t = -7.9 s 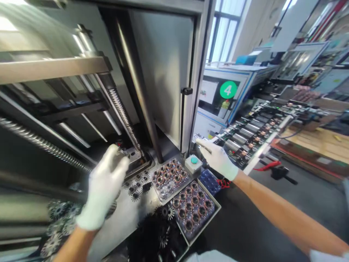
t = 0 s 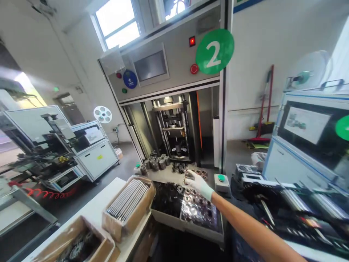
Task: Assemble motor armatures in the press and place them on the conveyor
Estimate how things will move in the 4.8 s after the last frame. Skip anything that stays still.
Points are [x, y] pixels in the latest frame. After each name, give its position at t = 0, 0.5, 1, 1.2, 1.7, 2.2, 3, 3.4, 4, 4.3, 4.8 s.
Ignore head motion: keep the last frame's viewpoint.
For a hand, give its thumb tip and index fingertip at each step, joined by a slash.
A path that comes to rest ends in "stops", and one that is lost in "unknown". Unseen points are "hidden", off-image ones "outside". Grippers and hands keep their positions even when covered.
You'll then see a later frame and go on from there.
slotted steel armature core: [178, 151] [176, 142] [173, 150] [198, 165] [242, 175] hidden hidden hidden hidden hidden hidden
slotted steel armature core: hidden hidden hidden hidden hidden hidden [145, 168] [146, 166] [153, 160] [166, 145] [178, 136]
black star-shaped end insulator: hidden hidden hidden hidden hidden hidden [171, 160] [171, 162] [174, 137] [175, 139] [174, 143]
right hand: [186, 179]/[186, 170] [173, 146]/[180, 143] [174, 156]/[176, 153] [200, 175]/[204, 172] [250, 178]/[258, 181] [204, 173]/[207, 169] [174, 161]/[175, 163] [174, 162]/[176, 162] [177, 140]/[177, 139] [177, 139]/[177, 138] [177, 169]/[175, 168]

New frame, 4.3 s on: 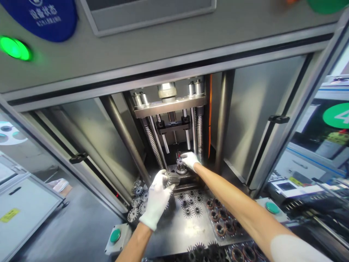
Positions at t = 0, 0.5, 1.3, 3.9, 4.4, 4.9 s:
slotted steel armature core: [172, 179] [180, 153] [181, 166] [181, 166] hidden hidden
black star-shaped end insulator: [181, 161] [183, 168] hidden hidden hidden hidden
left hand: [171, 184]/[167, 171] [181, 156]/[183, 153] outside outside unknown
right hand: [183, 158]/[180, 156] [197, 213]/[191, 211] [208, 211]/[204, 206] [289, 221]/[269, 209] outside unknown

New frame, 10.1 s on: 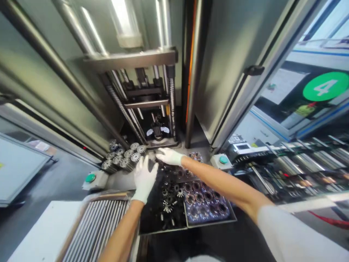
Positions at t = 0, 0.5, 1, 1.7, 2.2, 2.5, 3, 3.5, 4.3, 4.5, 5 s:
slotted steel armature core: [158, 132] [160, 133] [157, 126] [247, 169] [270, 165] hidden hidden hidden hidden hidden hidden
slotted steel armature core: hidden hidden hidden hidden hidden hidden hidden hidden [106, 169] [118, 157] [151, 114]
black star-shaped end insulator: hidden hidden hidden hidden hidden hidden hidden [138, 166] [151, 119] [153, 122] [153, 126]
left hand: [158, 165]/[150, 157] [227, 220]/[228, 214] [200, 194]/[202, 191] [164, 136]/[161, 138] [166, 135]/[160, 137] [163, 140]/[164, 136] [105, 159]/[106, 150] [106, 171]/[108, 164] [107, 172]/[104, 165] [117, 161]/[114, 153] [153, 118]/[153, 114]
right hand: [159, 158]/[158, 155] [161, 142]/[162, 132] [151, 129]/[156, 124] [241, 174]/[245, 167] [291, 184]/[292, 183] unknown

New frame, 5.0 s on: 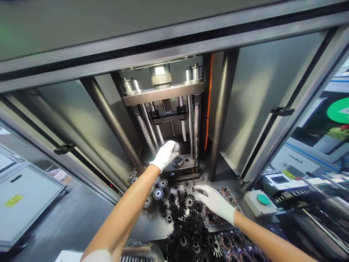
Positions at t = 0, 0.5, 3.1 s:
slotted steel armature core: [175, 148] [179, 158] [185, 157]
left hand: [176, 152]/[176, 148] [183, 161]/[179, 155] [183, 131]/[177, 129]
right hand: [197, 193]/[194, 187] [182, 214]/[176, 207] [299, 210]/[285, 193]

